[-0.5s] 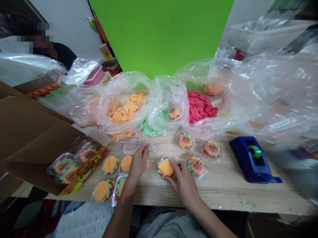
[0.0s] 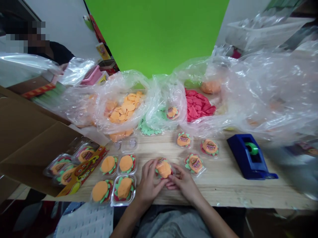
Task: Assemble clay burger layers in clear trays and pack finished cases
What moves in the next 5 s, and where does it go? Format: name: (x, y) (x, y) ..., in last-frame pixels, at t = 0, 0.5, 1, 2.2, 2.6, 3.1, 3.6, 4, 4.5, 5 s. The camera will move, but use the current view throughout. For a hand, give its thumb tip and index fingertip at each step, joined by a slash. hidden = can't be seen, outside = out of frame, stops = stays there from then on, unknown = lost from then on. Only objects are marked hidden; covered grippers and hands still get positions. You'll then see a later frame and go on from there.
clay burger in clear clamshell case: (163, 169) (171, 166) (196, 191) (191, 215) (188, 190) (180, 207) (187, 209) (189, 212) (187, 213) (188, 219)
left hand: (164, 180)/(159, 160) (167, 185)/(175, 173) (165, 178)/(173, 164) (189, 194)/(190, 198) (177, 175)/(180, 175) (188, 192)/(191, 202) (181, 189)/(180, 194) (186, 191)/(184, 196) (195, 202)/(194, 203) (195, 209)/(195, 212)
right hand: (168, 175)/(169, 165) (192, 173)/(180, 158) (217, 204)/(203, 172) (205, 215)/(192, 200) (203, 200)/(196, 185) (191, 211)/(193, 210) (200, 218)/(202, 219) (204, 208)/(201, 211) (197, 208)/(197, 206) (196, 211)/(196, 213)

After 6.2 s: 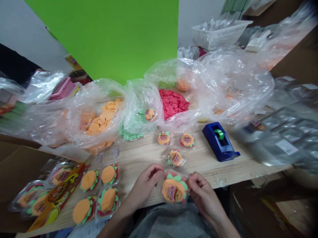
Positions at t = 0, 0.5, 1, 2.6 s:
clay burger in clear clamshell case: (174, 187) (175, 179) (171, 181) (160, 158)
left hand: (165, 174)/(167, 175) (160, 161)/(165, 158) (162, 161)/(167, 161) (151, 150)/(154, 146)
right hand: (188, 182)/(189, 188) (191, 172)/(188, 171) (186, 182)/(182, 170) (235, 157)/(237, 164)

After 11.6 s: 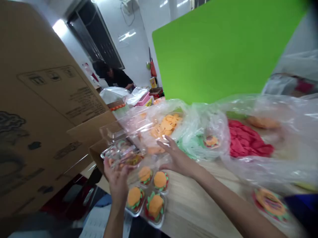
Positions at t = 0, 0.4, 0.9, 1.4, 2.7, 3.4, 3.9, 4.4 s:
clear plastic divider sheet: (137, 136) (110, 150) (118, 155) (117, 155) (122, 156) (123, 154) stops
leafy clay burger in clear clamshell case: hidden (156, 206) (156, 206) (156, 206) (156, 206) (156, 206) (156, 206) (215, 233)
clay burger in open clear clamshell: (145, 175) (145, 175) (145, 175) (145, 175) (145, 175) (145, 175) (145, 175) (183, 182)
left hand: (126, 164)/(108, 156) (106, 165)/(94, 162) (114, 149)/(112, 151) (116, 134)/(110, 132) (113, 150)/(112, 148) (111, 148)/(122, 142) (138, 177)/(140, 174) (175, 167)/(175, 166)
right hand: (161, 167)/(158, 143) (133, 150)/(125, 147) (132, 159)/(128, 154) (129, 155)/(126, 157) (130, 152)/(130, 147) (121, 158)/(121, 145) (176, 189)/(171, 190) (222, 210)/(217, 201)

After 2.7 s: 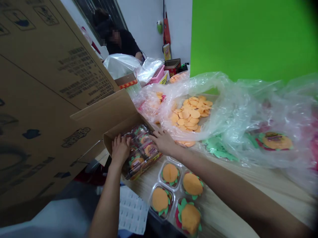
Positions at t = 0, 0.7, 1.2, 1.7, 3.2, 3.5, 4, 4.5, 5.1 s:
leafy clay burger in clear clamshell case: (189, 217) (189, 217) (189, 217) outside outside outside outside outside hidden
clay burger in open clear clamshell: (192, 184) (192, 184) (192, 184) (192, 184) outside outside stops
clay burger in open clear clamshell: (170, 174) (170, 174) (170, 174) (229, 196) (213, 193) stops
left hand: (128, 140)/(125, 136) (130, 147)/(142, 136) (162, 176)/(163, 171) (214, 172)/(211, 168) (284, 182)/(279, 172) (280, 183)/(272, 167) outside unknown
right hand: (150, 146)/(149, 138) (146, 164)/(143, 142) (220, 204)/(210, 201) outside/(286, 232) outside outside outside unknown

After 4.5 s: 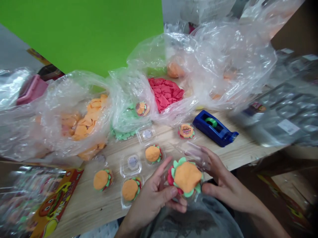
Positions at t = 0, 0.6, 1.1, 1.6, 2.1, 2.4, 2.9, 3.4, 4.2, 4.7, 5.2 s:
leafy clay burger in clear clamshell case: (186, 177) (188, 173) (187, 168) (185, 166) (188, 171) (187, 181) (184, 200) (181, 198) (186, 192) (181, 190) (181, 186)
left hand: (179, 188)/(169, 160) (175, 181)/(171, 152) (171, 178)/(168, 147) (158, 177)/(166, 145) (162, 175)/(166, 153) (160, 175)/(168, 162) (160, 185)/(170, 180) (162, 177)/(169, 187) (141, 180)/(151, 171) (194, 226)/(182, 169) (199, 225)/(183, 167)
right hand: (200, 186)/(199, 149) (204, 190)/(199, 176) (206, 184)/(198, 166) (204, 183)/(196, 169) (211, 180)/(205, 145) (212, 182)/(190, 159) (204, 190)/(182, 180) (195, 184)/(178, 182) (204, 163)/(181, 163) (201, 164)/(179, 157) (198, 162)/(177, 155)

